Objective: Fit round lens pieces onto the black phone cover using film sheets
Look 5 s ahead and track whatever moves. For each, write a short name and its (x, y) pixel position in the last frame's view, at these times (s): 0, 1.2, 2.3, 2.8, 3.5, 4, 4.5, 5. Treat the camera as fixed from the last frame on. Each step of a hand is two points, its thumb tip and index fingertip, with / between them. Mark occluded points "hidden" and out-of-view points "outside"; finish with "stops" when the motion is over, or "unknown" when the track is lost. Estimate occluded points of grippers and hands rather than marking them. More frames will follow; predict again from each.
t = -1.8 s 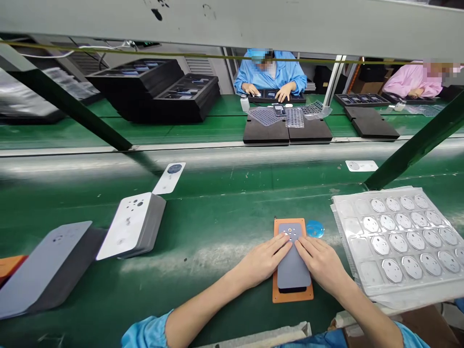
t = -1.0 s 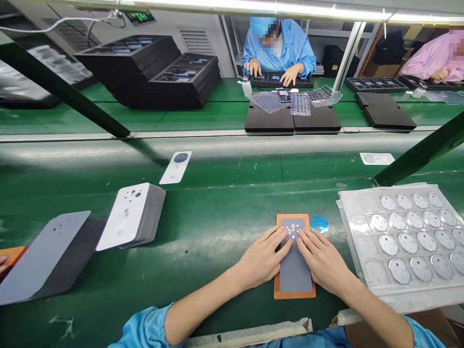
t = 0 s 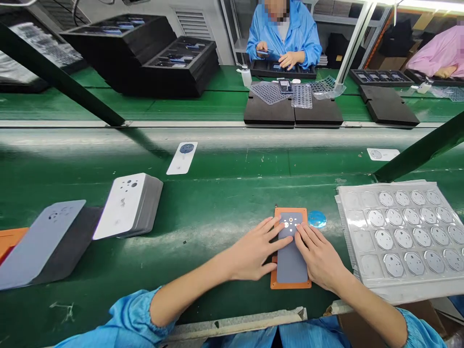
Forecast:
white phone back cover with grey inner side: (291, 248) (293, 245) (313, 239) (315, 206) (317, 158) stops
white phone back cover with grey inner side: (183, 158) (183, 158) (183, 158) (183, 158) (194, 157) (212, 156) (218, 155) (291, 228)
round blue protective film: (187, 148) (187, 148) (187, 148) (187, 148) (201, 144) (215, 144) (221, 144) (303, 236)
left hand: (276, 263)/(292, 236) (291, 230)/(296, 209) (292, 213)/(294, 211) (284, 198)/(285, 193) (209, 167)/(198, 160) (225, 164)/(202, 157) (233, 161)/(209, 155) (282, 205)/(274, 210)

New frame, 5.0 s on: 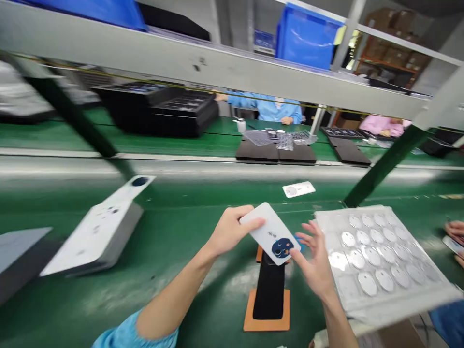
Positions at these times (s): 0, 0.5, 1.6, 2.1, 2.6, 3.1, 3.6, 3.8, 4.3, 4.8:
white phone back cover with grey inner side: (270, 233) (258, 217) (228, 197) (256, 211) (269, 231) (274, 239) (244, 206) (243, 202) (276, 280) (275, 281)
round lens piece with white backing: (348, 239) (347, 241) (272, 253) (272, 255) (272, 255) (272, 255) (272, 255) (272, 255) hidden hidden
round blue protective film: (282, 247) (270, 231) (239, 212) (260, 223) (273, 224) (284, 226) (294, 227) (297, 242) stops
left hand: (265, 219)/(257, 227) (269, 225)/(266, 234) (233, 201)/(235, 203) (258, 219)/(258, 223) (266, 230)/(276, 223) (269, 243)/(278, 227) (242, 205)/(252, 204) (242, 204)/(254, 207) (265, 270)/(279, 264) (261, 267)/(270, 257)
right hand: (294, 251)/(303, 229) (339, 244)/(338, 239) (277, 263)/(267, 256) (268, 243)/(264, 241) (275, 230)/(273, 231) (277, 230)/(275, 232) (302, 232)/(300, 236) (308, 246)/(310, 252) (292, 273)/(277, 261) (288, 272)/(277, 260)

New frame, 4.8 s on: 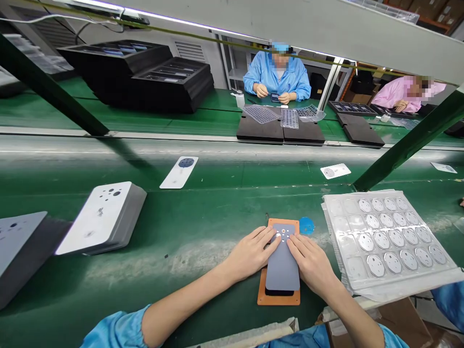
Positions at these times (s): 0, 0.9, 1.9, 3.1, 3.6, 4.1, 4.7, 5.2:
white phone back cover with grey inner side: (283, 258) (281, 261) (282, 261) (304, 171) stops
white phone back cover with grey inner side: (179, 172) (179, 172) (179, 172) (186, 172) hidden hidden (217, 231) (116, 197)
round lens piece with white backing: (366, 242) (366, 242) (366, 242) (366, 242) (366, 242) (369, 245) (350, 234) (280, 226)
round blue protective film: (186, 162) (186, 162) (186, 162) (189, 159) hidden hidden (257, 223) (184, 203)
left hand: (271, 249)/(279, 239) (271, 257)/(280, 244) (287, 228)/(287, 223) (209, 182)/(196, 176) unknown
right hand: (298, 253)/(286, 242) (296, 259)/(285, 243) (298, 266)/(286, 247) (275, 211)/(277, 217) (266, 210)/(273, 211) (371, 244)/(370, 238) (352, 236)/(345, 231) (288, 233)/(275, 226)

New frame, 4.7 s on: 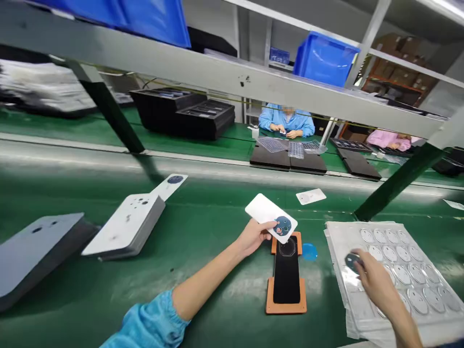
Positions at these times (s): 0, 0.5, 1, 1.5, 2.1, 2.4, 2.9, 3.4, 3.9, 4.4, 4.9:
white phone back cover with grey inner side: (271, 217) (232, 198) (234, 200) (236, 201) (236, 204) (263, 213) (287, 223) (293, 220) (298, 218) (302, 232) (288, 221)
round lens piece with white backing: (353, 262) (286, 247) (289, 242) (288, 242) (287, 245) stops
round blue protective film: (282, 225) (248, 209) (250, 210) (252, 211) (255, 216) (279, 224) hidden hidden hidden hidden (293, 222)
left hand: (279, 224)/(278, 218) (259, 202)/(257, 201) (259, 202)/(258, 200) (259, 203)/(260, 201) (265, 209)/(263, 206) (280, 221)/(282, 218) (289, 235)/(295, 228) (290, 235)/(296, 228) (289, 237)/(295, 229) (290, 249)/(297, 233) (282, 230)/(290, 228)
right hand: (355, 263)/(348, 258) (293, 254)/(282, 245) (297, 250)/(286, 238) (282, 252)/(276, 244) (288, 252)/(280, 248) (288, 235)/(287, 234) (296, 232)/(293, 230) (296, 232)/(292, 231) (297, 232)/(293, 230) (299, 233)/(296, 235) (300, 231)/(297, 231)

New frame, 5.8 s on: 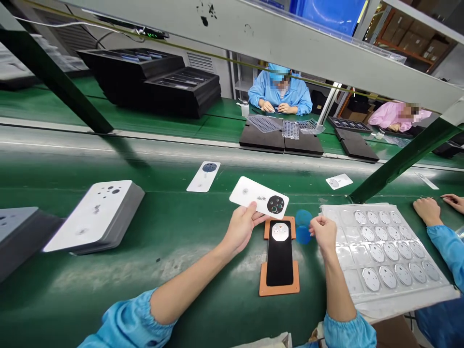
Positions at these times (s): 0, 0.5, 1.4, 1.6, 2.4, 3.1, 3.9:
white phone back cover with grey inner side: (259, 197) (273, 227) (282, 248) (282, 248) (281, 265) stops
round blue protective film: (303, 219) (303, 233) stops
left hand: (259, 200)/(265, 198) (267, 227)/(280, 218) (269, 250)/(278, 235) (269, 253)/(278, 236) (270, 279)/(279, 249) (281, 234)/(279, 231) (283, 252)/(281, 230)
right hand: (311, 223)/(308, 225) (307, 230)/(306, 226) (297, 245)/(283, 234) (296, 247)/(283, 235) (296, 270)/(283, 248) (298, 272)/(282, 249) (297, 276)/(282, 252)

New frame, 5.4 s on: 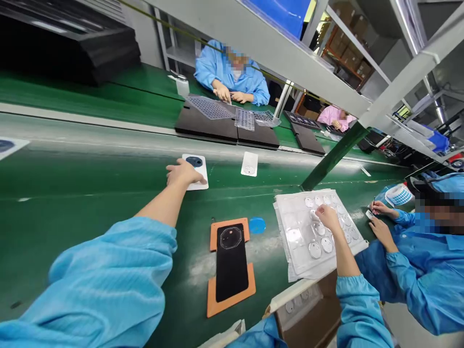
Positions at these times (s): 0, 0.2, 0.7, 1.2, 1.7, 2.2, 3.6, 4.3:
white phone back cover with grey inner side: (195, 172) (203, 166) (189, 184) (144, 203) (160, 219) (192, 226) (214, 230) (173, 205)
round lens piece with white backing: (316, 214) (315, 214) (269, 220) (227, 240) stops
round blue protective film: (194, 161) (209, 156) (211, 185) (173, 215) (179, 232) hidden hidden (251, 226)
left hand: (208, 179)/(177, 163) (209, 162)/(193, 158) (184, 193)/(182, 190) (185, 212)/(189, 208) (203, 219)/(204, 216) (210, 225)/(225, 217) (221, 236)/(229, 219) (183, 205)/(197, 202)
right hand: (316, 213)/(316, 212) (315, 217)/(316, 211) (271, 225)/(270, 219) (231, 250)/(220, 245) (218, 235)/(209, 233) (223, 224)/(223, 226) (230, 222)/(228, 226) (268, 225)/(269, 230)

